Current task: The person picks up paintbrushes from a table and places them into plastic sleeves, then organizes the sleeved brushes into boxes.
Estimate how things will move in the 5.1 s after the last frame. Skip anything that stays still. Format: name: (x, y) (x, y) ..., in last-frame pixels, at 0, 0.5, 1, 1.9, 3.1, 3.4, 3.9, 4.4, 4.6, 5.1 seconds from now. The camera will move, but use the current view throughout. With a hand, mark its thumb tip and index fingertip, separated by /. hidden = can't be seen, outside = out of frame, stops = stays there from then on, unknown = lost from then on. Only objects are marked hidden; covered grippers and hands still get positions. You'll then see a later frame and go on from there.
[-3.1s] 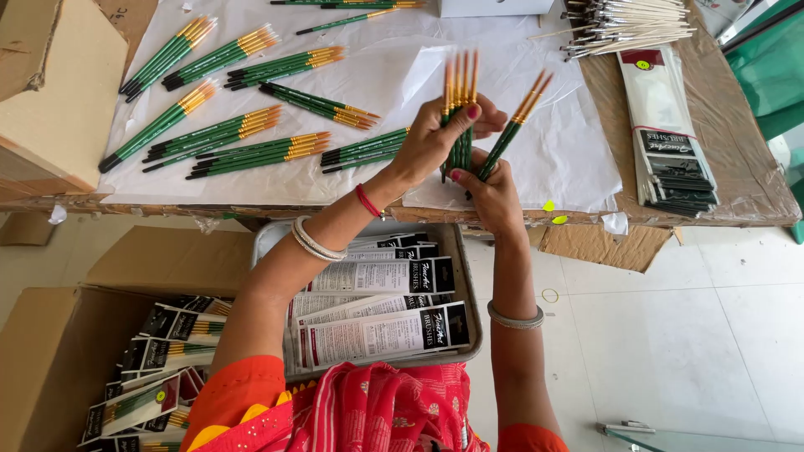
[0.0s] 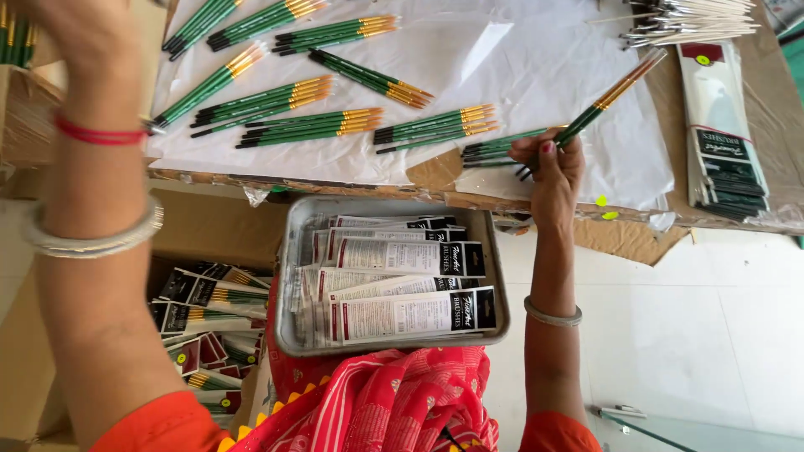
bunch of green paintbrushes: (588, 116) (559, 120) (541, 123) (536, 127) (541, 125) (540, 126) (534, 125) stops
right hand: (552, 140)/(543, 137) (531, 144)/(525, 132) (502, 162)/(498, 158) (492, 176)/(487, 165) stops

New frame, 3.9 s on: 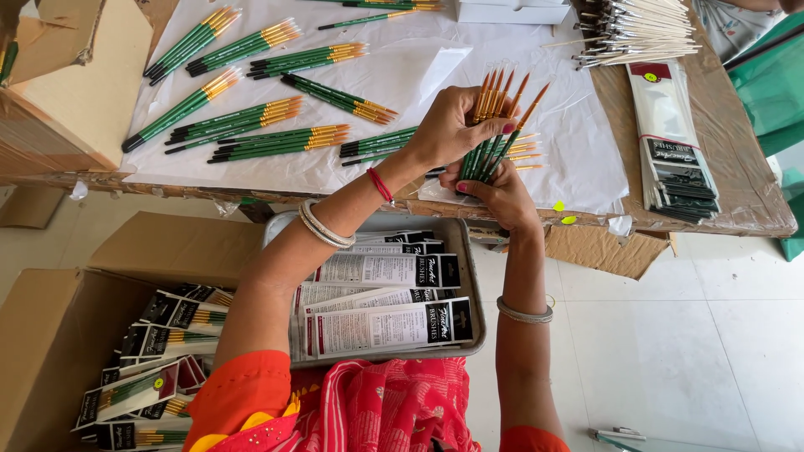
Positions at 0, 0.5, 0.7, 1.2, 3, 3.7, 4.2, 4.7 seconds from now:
bunch of green paintbrushes: (491, 134) (489, 132) (489, 133) (487, 131) (498, 131) (501, 209) (617, 156) (720, 209)
left hand: (513, 127)/(513, 114) (511, 120)/(511, 114) (508, 119)/(517, 116) (499, 111)/(514, 111) unknown
right hand: (458, 185)/(453, 170) (456, 185)/(452, 170) (456, 186)/(452, 171) (456, 184)/(452, 170) (462, 184)/(461, 173) (448, 279)/(476, 252) (587, 139)/(569, 169) (697, 203)/(692, 189)

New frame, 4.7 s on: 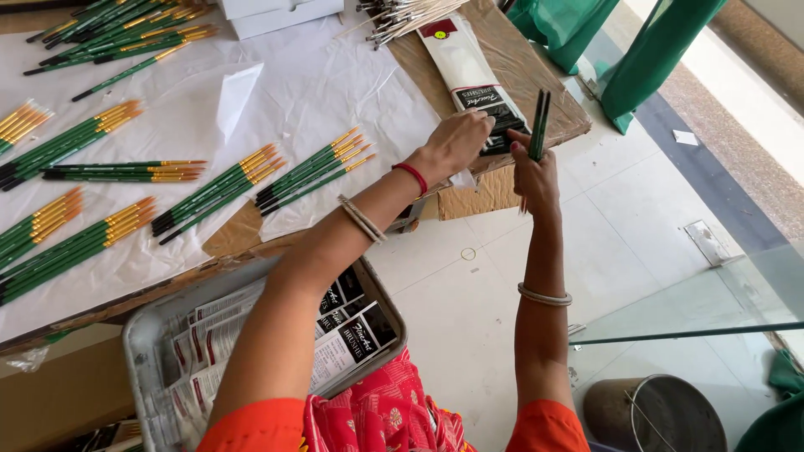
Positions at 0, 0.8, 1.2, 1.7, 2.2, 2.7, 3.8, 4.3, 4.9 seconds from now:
bunch of green paintbrushes: (536, 141) (521, 139) (528, 142) (494, 148) (493, 156) (509, 287) (334, 368) (298, 329) (288, 337)
printed plastic brush sleeves: (469, 82) (458, 89) (461, 83) (474, 73) (658, 28) (452, 265) (255, 352) (239, 382) (230, 402)
left hand: (481, 133)/(479, 136) (467, 124)/(473, 125) (467, 133)/(462, 126) (476, 90)/(487, 53) (611, 45)/(613, 36) (318, 334)/(315, 302) (248, 386)/(206, 361) (258, 381)/(233, 353) (251, 409)/(245, 394)
right hand: (518, 143)/(512, 132) (502, 153)/(494, 139) (507, 156)/(499, 138) (513, 151)/(493, 123) (492, 151)/(492, 131) (459, 266)/(466, 257) (310, 391)/(308, 387) (261, 327)/(267, 328) (244, 343)/(252, 344)

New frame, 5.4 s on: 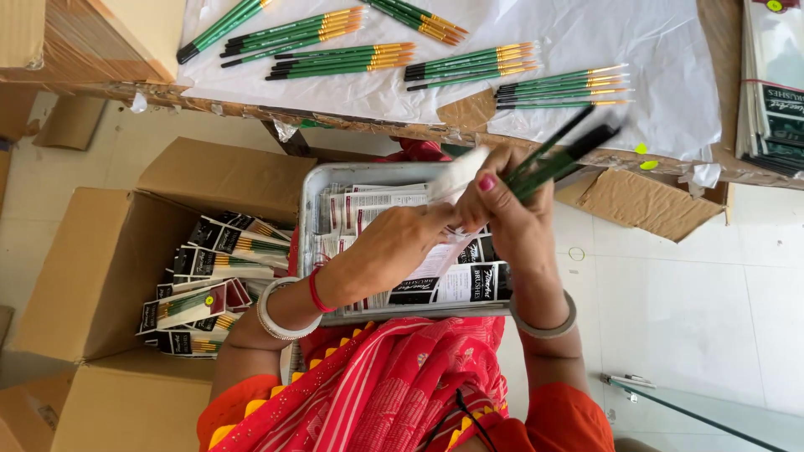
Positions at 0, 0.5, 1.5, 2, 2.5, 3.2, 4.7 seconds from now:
bunch of green paintbrushes: (560, 90) (560, 90) (560, 90) (560, 90) (560, 90) (617, 51) hidden
printed plastic brush sleeves: (442, 226) (444, 192) (391, 159) (421, 213) (413, 228) (424, 222) (449, 167)
left hand: (445, 233)/(450, 218) (444, 214)/(435, 207) (401, 185)/(401, 148) (436, 243)/(435, 212) (403, 216)/(401, 202) (424, 217)/(422, 203) (442, 197)/(427, 189)
right hand: (516, 176)/(510, 185) (524, 206)/(525, 173) (451, 235)/(445, 200) (463, 188)/(445, 198) (491, 235)/(484, 225) (599, 73)/(611, 77) (441, 221)/(444, 200)

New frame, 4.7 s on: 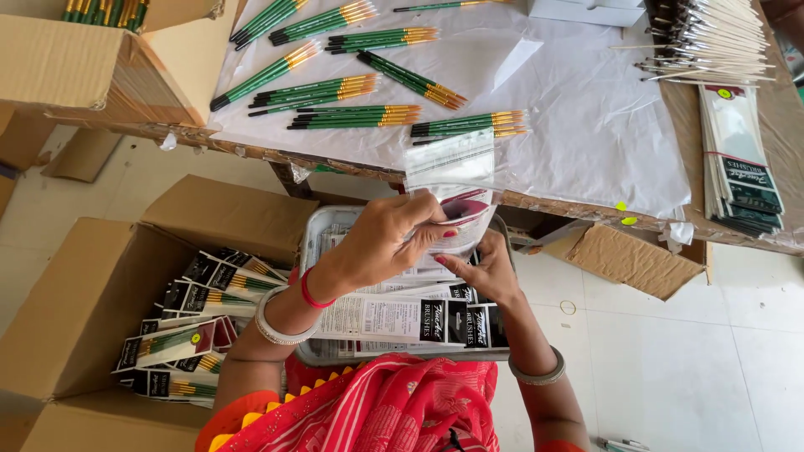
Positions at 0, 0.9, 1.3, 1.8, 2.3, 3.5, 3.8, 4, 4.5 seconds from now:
bunch of green paintbrushes: (467, 127) (467, 127) (467, 127) (467, 127) (467, 127) (643, 144) (575, 230) (548, 148) (514, 210)
printed plastic brush sleeves: (452, 207) (400, 196) (433, 216) (424, 228) (421, 247) (439, 248) (457, 193) (452, 194) (460, 182)
left hand: (448, 231)/(436, 223) (403, 210)/(404, 176) (432, 233)/(432, 196) (429, 252)/(426, 217) (420, 255)/(423, 241) (436, 243)/(441, 220) (448, 223)/(466, 209) (453, 218)/(458, 207) (456, 227)/(462, 216)
right hand: (441, 258)/(445, 239) (436, 249)/(430, 222) (464, 200)/(448, 206) (457, 218)/(444, 227) (445, 278)/(442, 280) (621, 133)/(598, 170) (525, 196)/(504, 215) (501, 142)/(495, 158) (477, 199)/(477, 175)

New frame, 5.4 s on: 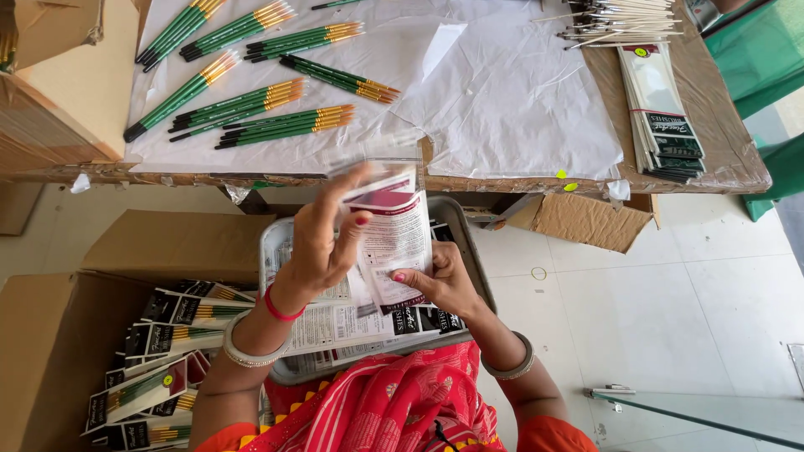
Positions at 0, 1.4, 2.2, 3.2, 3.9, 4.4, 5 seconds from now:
bunch of green paintbrushes: (284, 127) (284, 127) (284, 127) (263, 141) (522, 109) (581, 322) (450, 232)
printed plastic brush sleeves: (389, 232) (396, 276) (342, 271) (361, 308) (373, 297) (436, 223) (401, 216)
left hand: (372, 219)/(366, 191) (407, 303)/(403, 283) (316, 254)/(318, 246) (334, 274)/(332, 266) (349, 280)/(350, 272) (438, 257)/(449, 244) (426, 256)/(423, 244)
right hand: (395, 278)/(392, 264) (421, 254)/(431, 271) (395, 338)/(391, 317) (278, 157)/(283, 123) (504, 103)/(500, 133) (516, 276)/(494, 281) (467, 185)/(451, 208)

